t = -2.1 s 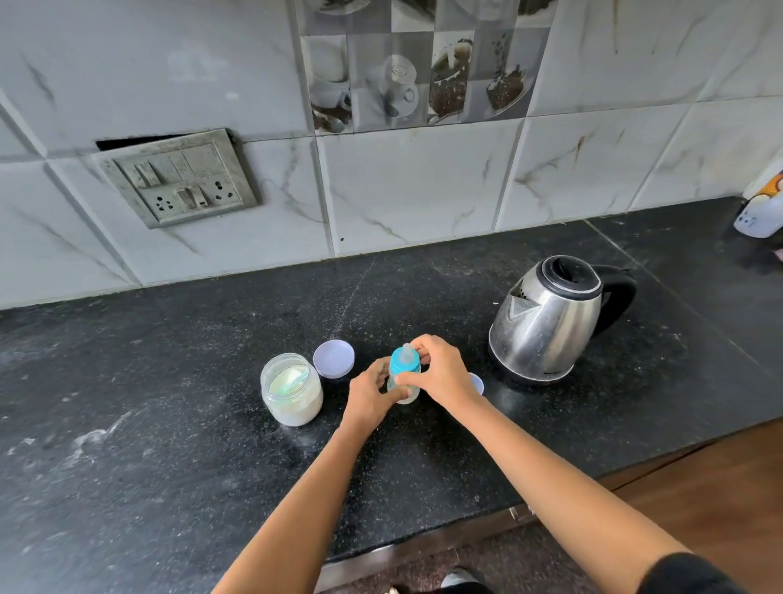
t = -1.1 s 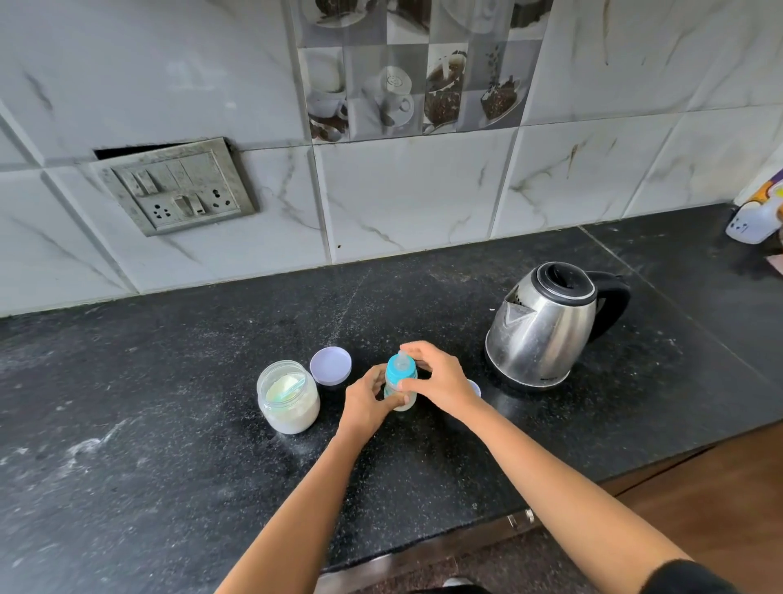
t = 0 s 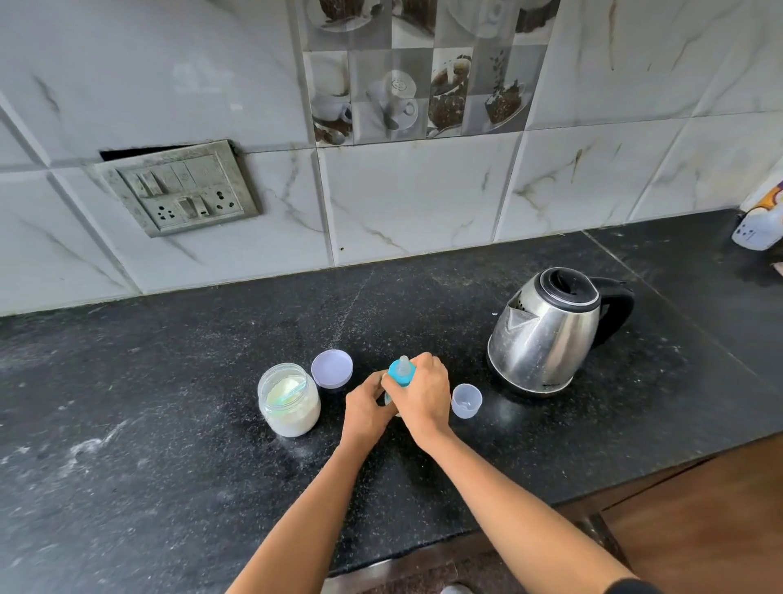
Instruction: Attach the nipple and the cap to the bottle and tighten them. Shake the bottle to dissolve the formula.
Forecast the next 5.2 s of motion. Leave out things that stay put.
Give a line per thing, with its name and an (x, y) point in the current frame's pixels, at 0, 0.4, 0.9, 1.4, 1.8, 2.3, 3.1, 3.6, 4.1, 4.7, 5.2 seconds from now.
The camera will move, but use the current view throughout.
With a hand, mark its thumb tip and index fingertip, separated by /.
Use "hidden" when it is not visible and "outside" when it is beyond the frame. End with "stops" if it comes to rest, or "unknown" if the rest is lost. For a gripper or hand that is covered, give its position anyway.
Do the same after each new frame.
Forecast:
baby bottle with colorful print: (390, 398) (401, 399) (402, 399) (402, 400) (401, 399) (400, 402) (401, 402) (404, 388) (423, 393) (431, 347) (411, 362)
nipple with blue screw ring: (401, 371) (400, 376) (400, 376) (400, 376) (400, 376) (400, 376) (400, 376) (408, 360) (420, 351) (439, 321) (410, 321)
clear plastic bottle cap: (466, 400) (461, 402) (444, 334) (405, 368) (403, 367) (401, 365) (395, 367) (409, 345) (419, 338) (444, 312) (412, 308)
left hand: (403, 404)/(397, 378) (407, 407)/(393, 376) (408, 408)/(392, 375) (412, 406)/(395, 377) (410, 406)/(395, 376) (408, 406)/(398, 378) (409, 406)/(397, 379) (413, 392)/(398, 364) (412, 377)/(399, 366) (371, 441)/(363, 420) (368, 440)/(360, 410)
right hand: (388, 374)/(412, 369) (441, 405)/(448, 360) (437, 338)/(433, 312) (412, 383)/(391, 349) (409, 387)/(387, 352) (383, 388)/(404, 348) (390, 380)/(397, 355) (417, 326)/(414, 323) (423, 357)/(416, 339) (446, 315)/(419, 322) (420, 313)/(396, 320)

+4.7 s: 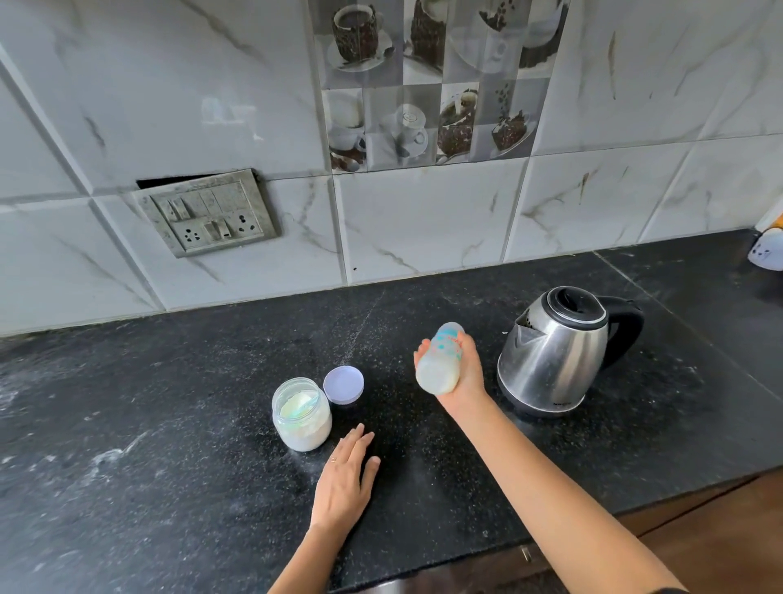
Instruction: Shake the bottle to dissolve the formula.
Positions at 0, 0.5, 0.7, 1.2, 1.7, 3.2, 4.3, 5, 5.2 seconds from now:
baby bottle with colorful print: (440, 364) (420, 377) (433, 359) (433, 360) (430, 378) (444, 356) (438, 370) (453, 358) (451, 384)
nipple with blue screw ring: (447, 337) (418, 336) (440, 335) (438, 325) (426, 329) (457, 323) (441, 315) (464, 317) (453, 328)
clear plastic bottle cap: (451, 328) (422, 324) (445, 330) (441, 317) (420, 322) (455, 320) (434, 307) (458, 313) (443, 320)
left hand: (380, 457)/(373, 436) (378, 455)/(370, 426) (378, 444)/(364, 424) (390, 433)/(373, 409) stops
right hand: (454, 332)/(428, 339) (429, 329)/(406, 336) (451, 324)/(426, 335) (447, 317)/(419, 329) (433, 324)/(408, 343) (462, 321)/(433, 328) (446, 314)/(414, 328) (465, 315)/(437, 326) (456, 326)/(425, 342)

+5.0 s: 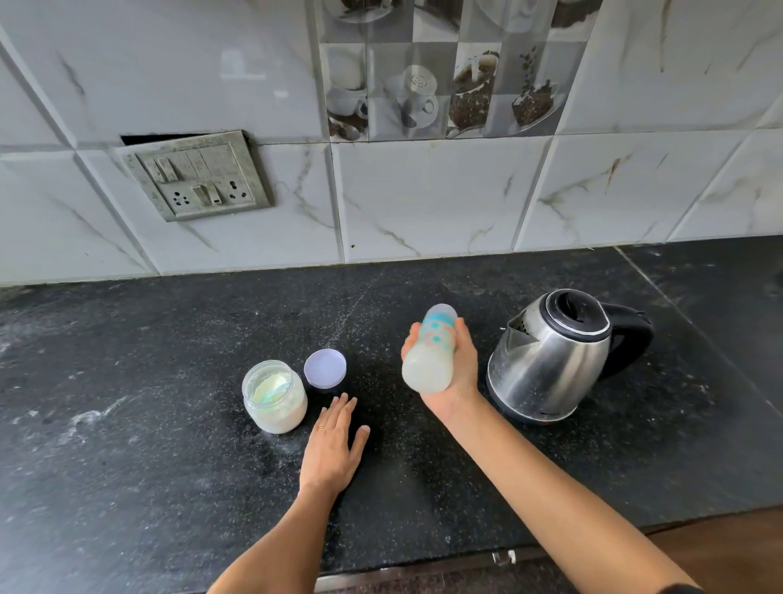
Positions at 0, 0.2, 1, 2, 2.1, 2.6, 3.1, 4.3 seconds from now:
baby bottle with colorful print: (431, 359) (423, 389) (426, 349) (407, 384) (412, 371) (418, 372) (427, 352) (419, 361)
nipple with blue screw ring: (439, 321) (421, 335) (437, 309) (405, 331) (418, 324) (422, 323) (438, 307) (421, 307)
clear plastic bottle cap: (442, 311) (423, 318) (439, 299) (407, 314) (420, 309) (426, 310) (443, 295) (425, 290)
right hand: (450, 314)/(417, 323) (436, 326)/(401, 341) (449, 303)/(416, 311) (419, 322)/(387, 338) (428, 317)/(395, 330) (438, 316)/(405, 330) (450, 301)/(413, 310) (432, 306)/(396, 292)

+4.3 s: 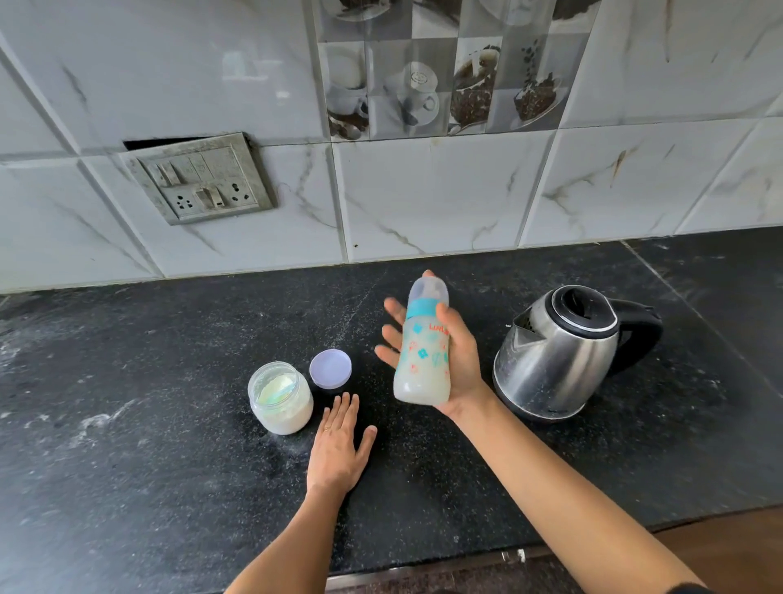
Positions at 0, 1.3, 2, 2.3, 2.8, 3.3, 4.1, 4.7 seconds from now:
baby bottle with colorful print: (423, 361) (429, 359) (418, 363) (419, 356) (420, 360) (427, 330) (423, 330) (429, 335)
nipple with blue screw ring: (425, 306) (426, 304) (418, 308) (419, 301) (418, 303) (433, 281) (430, 280) (439, 284)
clear plastic bottle cap: (428, 289) (429, 288) (420, 291) (423, 282) (421, 285) (438, 269) (435, 267) (444, 271)
right hand: (436, 306)/(400, 292) (428, 298)/(407, 304) (416, 299)/(399, 301) (420, 292)/(399, 296) (420, 296)/(398, 302) (433, 271)/(410, 283) (431, 271)/(409, 284) (439, 277)/(415, 288)

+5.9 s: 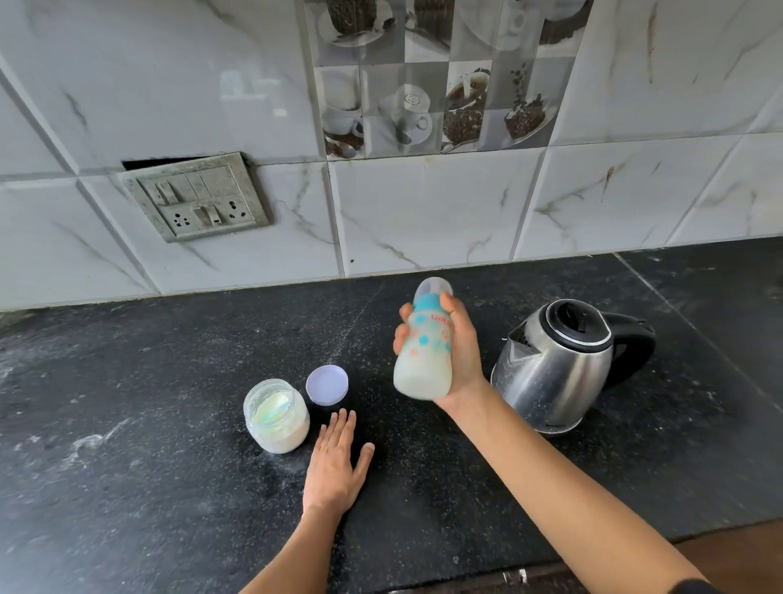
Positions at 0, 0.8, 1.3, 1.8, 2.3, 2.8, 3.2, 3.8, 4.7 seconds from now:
baby bottle with colorful print: (425, 355) (431, 362) (431, 344) (437, 328) (423, 357) (426, 341) (416, 360) (421, 360) (425, 362)
nipple with blue screw ring: (429, 301) (432, 305) (434, 289) (446, 280) (423, 300) (432, 286) (412, 298) (418, 299) (420, 303)
clear plastic bottle cap: (433, 288) (434, 287) (436, 274) (450, 267) (424, 283) (433, 272) (412, 279) (418, 279) (422, 283)
right hand: (430, 294)/(406, 303) (435, 290)/(415, 295) (440, 276)/(414, 289) (451, 267)/(424, 280) (428, 287)/(403, 299) (439, 275)/(410, 289) (422, 278)/(394, 298) (427, 280)/(398, 300) (428, 289)/(398, 300)

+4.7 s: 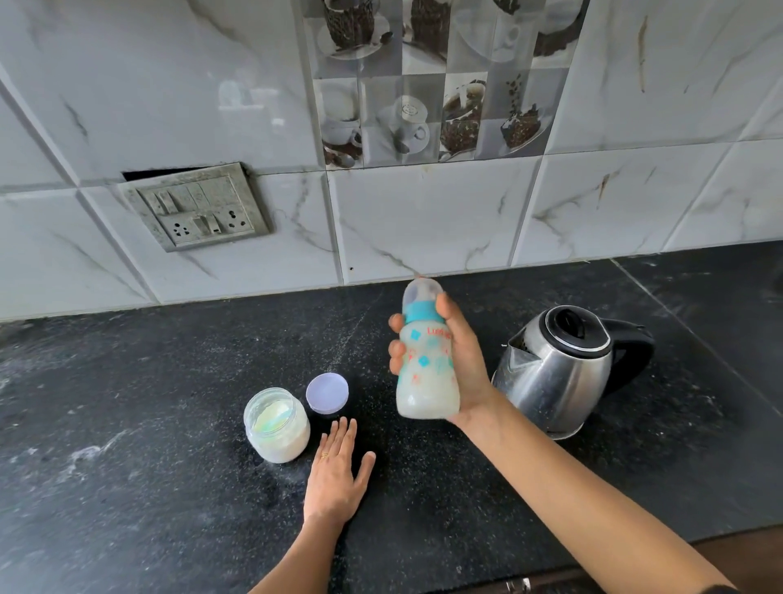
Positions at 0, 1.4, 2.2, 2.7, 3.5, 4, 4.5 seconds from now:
baby bottle with colorful print: (427, 370) (433, 348) (433, 348) (435, 339) (415, 356) (419, 361) (428, 328)
nipple with blue screw ring: (422, 311) (437, 295) (435, 291) (422, 282) (412, 301) (406, 301) (432, 279)
clear plastic bottle cap: (423, 291) (439, 282) (436, 275) (420, 264) (413, 285) (402, 280) (432, 267)
right hand: (430, 298)/(400, 309) (445, 280)/(416, 295) (440, 275)/(408, 293) (435, 285)/(398, 290) (417, 297)/(385, 299) (418, 290)/(380, 302) (440, 273)/(408, 281)

